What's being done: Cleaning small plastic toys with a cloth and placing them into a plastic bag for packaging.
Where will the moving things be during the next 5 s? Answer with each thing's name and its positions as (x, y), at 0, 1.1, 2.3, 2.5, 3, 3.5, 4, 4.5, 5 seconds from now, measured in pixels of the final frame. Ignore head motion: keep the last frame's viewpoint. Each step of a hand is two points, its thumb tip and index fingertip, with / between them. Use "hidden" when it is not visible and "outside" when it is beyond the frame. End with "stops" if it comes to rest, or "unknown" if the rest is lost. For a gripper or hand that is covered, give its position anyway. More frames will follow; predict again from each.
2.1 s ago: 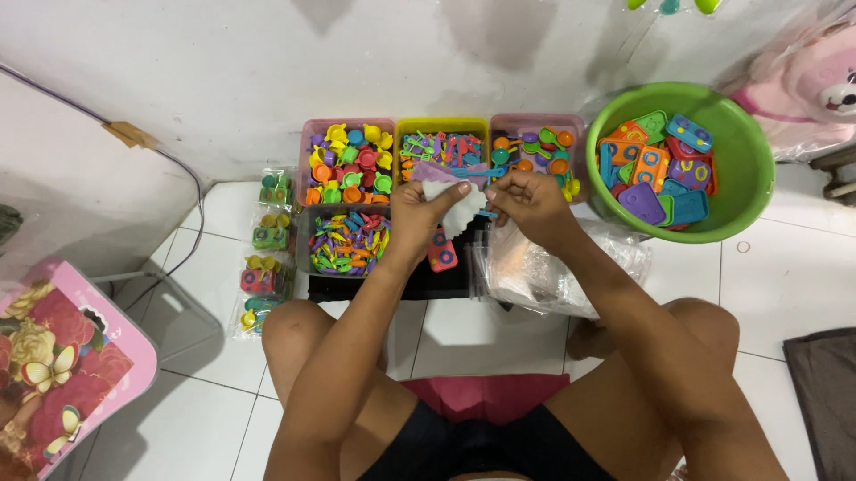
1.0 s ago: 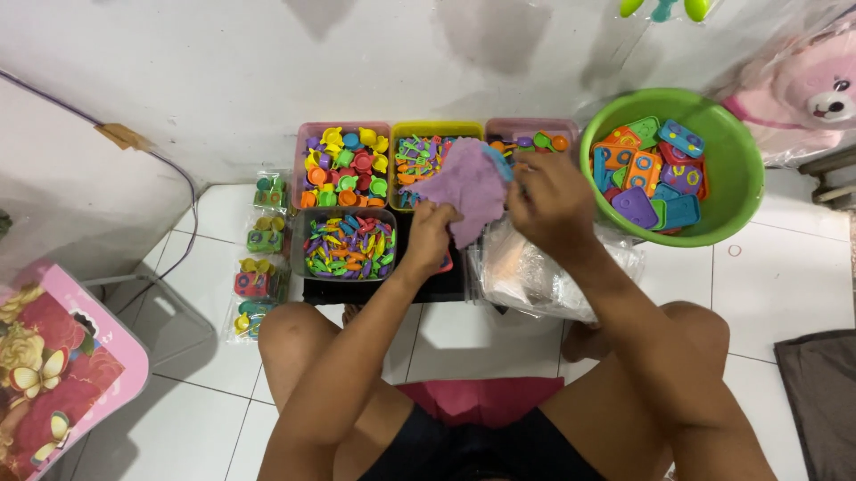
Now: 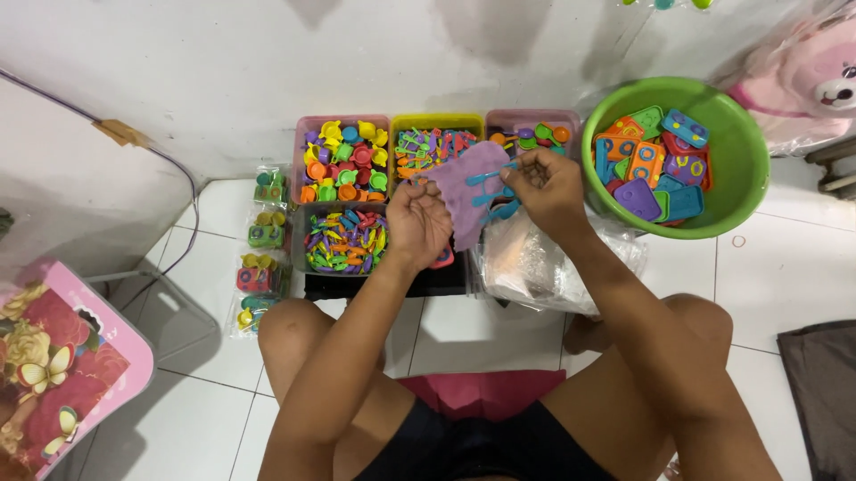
purple and white cloth: (461, 190) (458, 200) (446, 200) (447, 196) (453, 204) (459, 209) (462, 213) (458, 201) (473, 206)
left hand: (418, 191)/(422, 195) (440, 209)/(437, 190) (464, 192)/(456, 187) (452, 186)/(447, 176) (470, 208)/(453, 200) (475, 206)/(458, 198) (464, 202)/(457, 195) (439, 179)/(442, 186) (437, 175)/(474, 181)
right hand: (502, 174)/(510, 171) (502, 170)/(508, 164) (486, 188)/(493, 180) (484, 203)/(491, 171) (487, 202)/(492, 177) (490, 195)/(496, 171) (491, 193)/(499, 160) (503, 178)/(507, 158) (500, 178)/(500, 164)

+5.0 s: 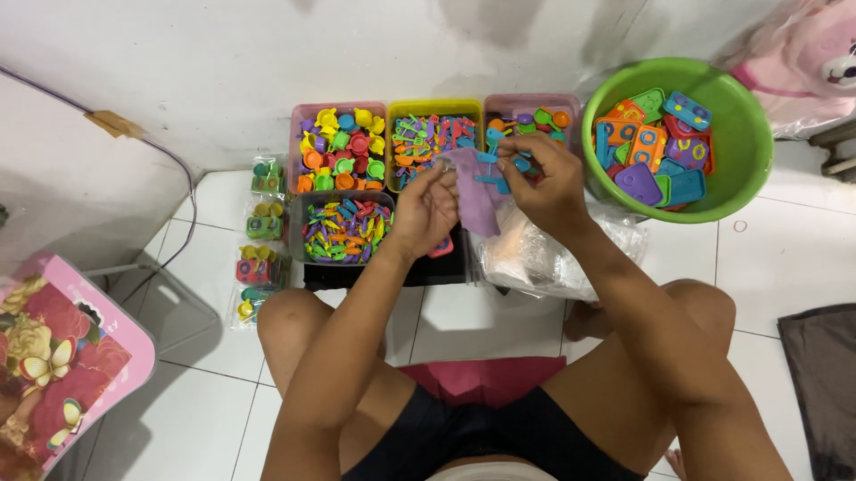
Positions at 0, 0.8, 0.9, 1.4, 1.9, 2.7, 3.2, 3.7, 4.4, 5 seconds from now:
blue toy utensil set: (496, 162) (479, 159) (481, 158) (482, 157) (482, 158) (489, 167) (488, 165) (488, 171) (486, 173) (490, 186)
left hand: (434, 159)/(472, 165) (470, 178)/(462, 179) (473, 175)/(460, 183) (479, 182)/(462, 189) (468, 183)/(446, 195) (470, 186)/(459, 172) (469, 181)/(465, 167) (467, 189)/(455, 179) (463, 186)/(445, 201) (473, 174)/(461, 190)
right hand: (498, 160)/(498, 145) (492, 191)/(475, 150) (497, 191)/(476, 150) (491, 185)/(482, 153) (487, 185)/(484, 153) (481, 195)/(481, 168) (488, 173)/(485, 151) (482, 192)/(481, 162) (487, 179)/(482, 163) (495, 176)/(488, 166)

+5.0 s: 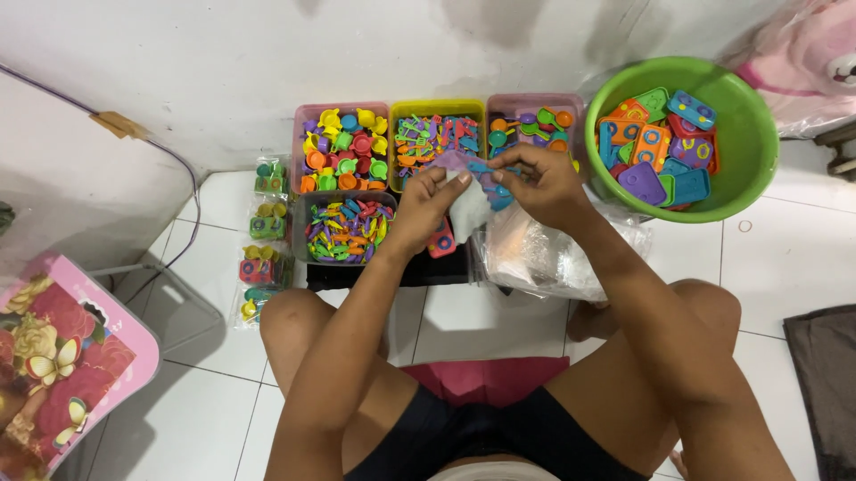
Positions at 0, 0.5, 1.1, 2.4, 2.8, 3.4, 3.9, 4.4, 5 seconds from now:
purple and white cloth: (465, 192) (463, 195) (464, 198) (462, 161) (467, 175) (448, 165) (448, 161) (361, 143) (247, 134)
blue toy utensil set: (494, 183) (498, 196) (496, 200) (483, 150) (488, 149) (472, 157) (481, 164) (454, 203) (409, 224)
left hand: (476, 171)/(464, 188) (474, 181)/(459, 197) (471, 181)/(464, 194) (461, 170)/(447, 192) (457, 175)/(465, 193) (442, 167)/(445, 186) (424, 155)/(433, 164) (317, 148)/(340, 133) (204, 146)/(204, 143)
right hand: (498, 174)/(491, 163) (491, 187)/(483, 184) (493, 181)/(486, 165) (477, 178)/(487, 172) (477, 181)/(485, 167) (471, 182)/(493, 159) (495, 165)/(505, 159) (469, 204)/(472, 200) (418, 178)/(413, 172)

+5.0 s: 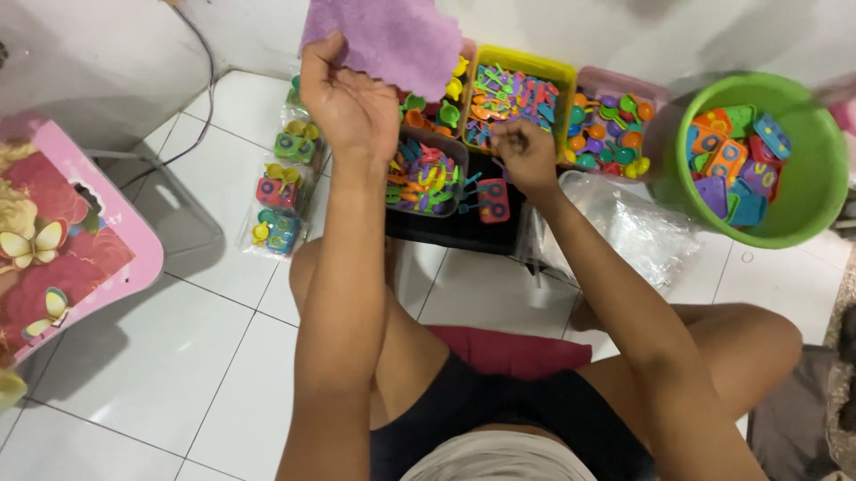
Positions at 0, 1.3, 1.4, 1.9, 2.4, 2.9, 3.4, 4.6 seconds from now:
purple and white cloth: (385, 40) (434, 58) (465, 78) (569, 173) (542, 191) (525, 194) (530, 199) (534, 198)
small red toy pan: hidden (497, 84) (525, 101) (589, 184) (605, 210) (575, 217) stops
left hand: (330, 42)/(335, 38) (406, 36)/(428, 43) (447, 66)/(460, 84) (568, 139)/(580, 148) (561, 213)/(558, 187) (534, 209)/(525, 230) (550, 209)/(539, 201) (549, 206)/(535, 207)
right hand: (498, 142)/(495, 134) (496, 105)/(507, 66) (523, 125)/(538, 84) (573, 192)/(585, 165) (597, 221)/(606, 192) (568, 229)/(581, 206) (571, 222)/(581, 199) (565, 214)/(570, 204)

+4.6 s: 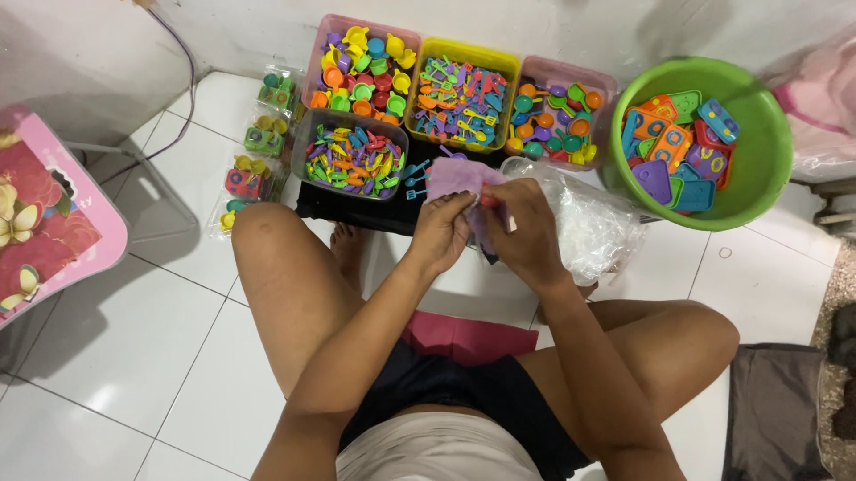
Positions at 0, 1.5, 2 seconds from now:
right hand: (481, 200)/(481, 190) (478, 202)/(486, 207) (475, 204)/(481, 205)

